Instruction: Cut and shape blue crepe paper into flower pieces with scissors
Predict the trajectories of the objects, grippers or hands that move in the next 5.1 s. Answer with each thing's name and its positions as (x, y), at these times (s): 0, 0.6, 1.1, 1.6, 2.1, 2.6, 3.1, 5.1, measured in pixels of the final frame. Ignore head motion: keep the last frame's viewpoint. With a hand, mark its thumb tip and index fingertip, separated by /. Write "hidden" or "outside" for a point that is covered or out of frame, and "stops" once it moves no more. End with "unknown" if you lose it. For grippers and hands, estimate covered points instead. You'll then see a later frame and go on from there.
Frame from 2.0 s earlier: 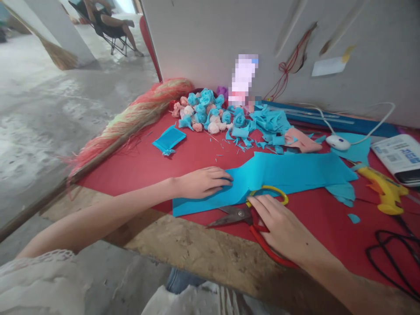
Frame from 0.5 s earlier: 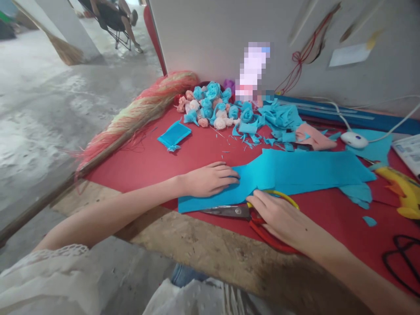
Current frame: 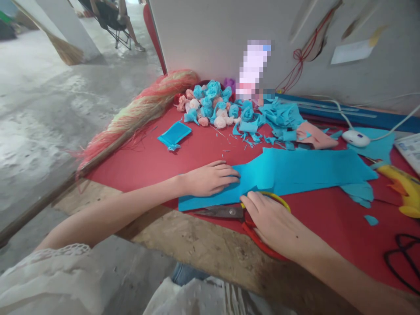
scissors with red and yellow handles: (239, 212) (235, 214) (231, 214) (223, 212) (235, 230) (337, 164) (265, 147) (266, 145)
long blue crepe paper strip: (277, 173) (276, 173) (275, 174) (273, 174) (275, 175) (266, 173) (250, 191) hidden
small stack of blue paper squares: (175, 134) (175, 134) (175, 134) (175, 134) (175, 134) (175, 134) (175, 134) (205, 138)
left hand: (228, 187)/(240, 183) (225, 185)/(237, 184) (206, 188)/(216, 183) (205, 188)/(216, 183) (205, 187)/(216, 182) (217, 210)/(228, 193) (188, 205)/(203, 187) (213, 134)/(209, 132)
right hand: (256, 213)/(241, 202) (251, 215)/(239, 209) (247, 215)/(233, 203) (239, 210)/(229, 209) (253, 223)/(240, 217) (335, 169)/(338, 158) (279, 146)/(278, 137) unknown

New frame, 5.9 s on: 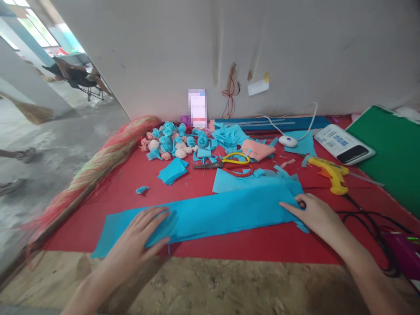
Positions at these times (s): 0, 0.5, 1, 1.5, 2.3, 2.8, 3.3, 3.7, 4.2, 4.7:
long blue crepe paper strip: (205, 217) (201, 196) (208, 215) (202, 215) (194, 220) (190, 216) stops
left hand: (165, 237)/(171, 214) (158, 215)/(162, 203) unknown
right hand: (280, 201)/(298, 207) (275, 196)/(284, 200) (305, 216)/(304, 211) (292, 212)/(289, 199) (267, 226)/(255, 221) (259, 233)/(247, 226) (255, 236)/(244, 228) (280, 228)/(263, 214) (278, 229)/(264, 216) (281, 232)/(266, 216)

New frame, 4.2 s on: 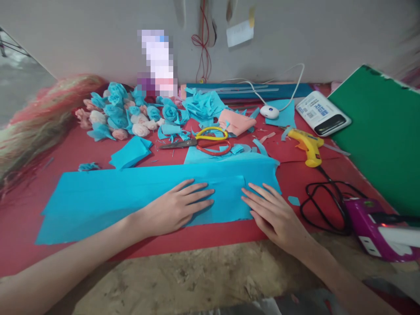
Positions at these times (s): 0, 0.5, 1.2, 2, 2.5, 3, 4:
long blue crepe paper strip: (146, 214) (146, 212) (157, 217) (159, 224) (158, 223) (173, 216) (163, 218)
left hand: (194, 212)/(214, 204) (200, 211)/(215, 204) (234, 207)/(245, 188) (231, 215)/(256, 216) (228, 211)/(253, 208) (232, 186)/(241, 175) (241, 191)/(239, 188)
right hand: (253, 211)/(239, 199) (256, 214)/(241, 198) (260, 218)/(246, 201) (277, 224)/(259, 212) (269, 224)/(248, 213) (271, 224)/(247, 213) (246, 190)/(242, 196)

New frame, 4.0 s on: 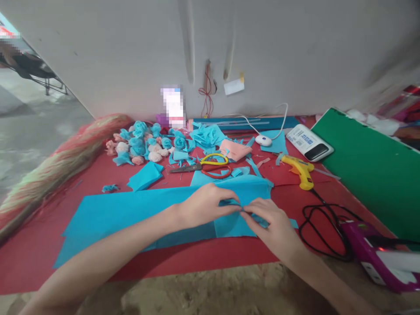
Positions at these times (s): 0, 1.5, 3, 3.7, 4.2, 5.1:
long blue crepe paper strip: (174, 234) (190, 226) (185, 249) (174, 253) (170, 258) (170, 259)
left hand: (240, 211)/(238, 208) (217, 187)/(225, 182) (231, 238)/(240, 218) (204, 232)/(215, 221) (199, 240)/(215, 230) (199, 236)/(215, 226)
right hand: (244, 210)/(241, 215) (262, 188)/(249, 185) (261, 216)/(256, 200) (231, 239)/(221, 211) (217, 241)/(215, 211) (229, 246)/(228, 214)

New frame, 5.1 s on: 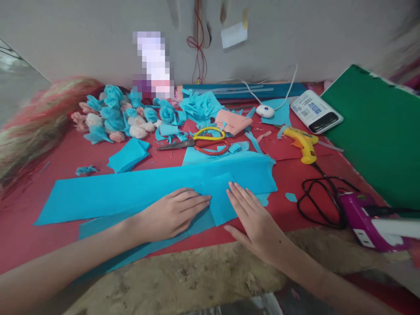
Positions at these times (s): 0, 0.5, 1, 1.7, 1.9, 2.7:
long blue crepe paper strip: (162, 242) (162, 243) (161, 243) (162, 239) (160, 240) (188, 229)
left hand: (194, 216)/(211, 205) (195, 220)/(213, 206) (195, 220)/(213, 205) (195, 216)/(208, 206) (200, 207)/(219, 195) (223, 208)/(242, 198)
right hand: (226, 223)/(225, 192) (227, 220)/(227, 189) (221, 210)/(226, 178) (238, 212)/(240, 175) (227, 214)/(229, 179) (265, 194)/(256, 186)

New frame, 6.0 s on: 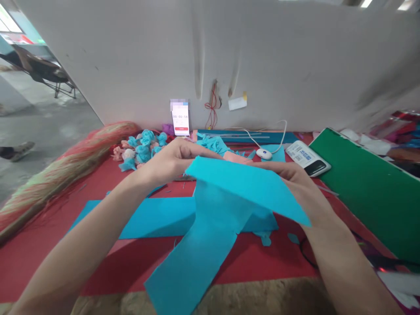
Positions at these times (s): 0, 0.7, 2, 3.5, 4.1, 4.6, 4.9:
long blue crepe paper strip: (223, 210) (232, 253) (230, 226) (235, 214) (230, 207) (208, 217) (198, 226)
left hand: (215, 164)/(223, 165) (206, 215)/(253, 202) (215, 208)/(225, 204) (207, 212)/(220, 200) (206, 207)/(210, 207) (188, 192)/(194, 173) (171, 202)/(175, 193)
right hand: (258, 172)/(244, 166) (299, 226)/(278, 221) (241, 208)/(225, 192) (262, 211)/(256, 218) (247, 214)/(245, 218) (253, 210)/(240, 207) (236, 234)/(224, 221)

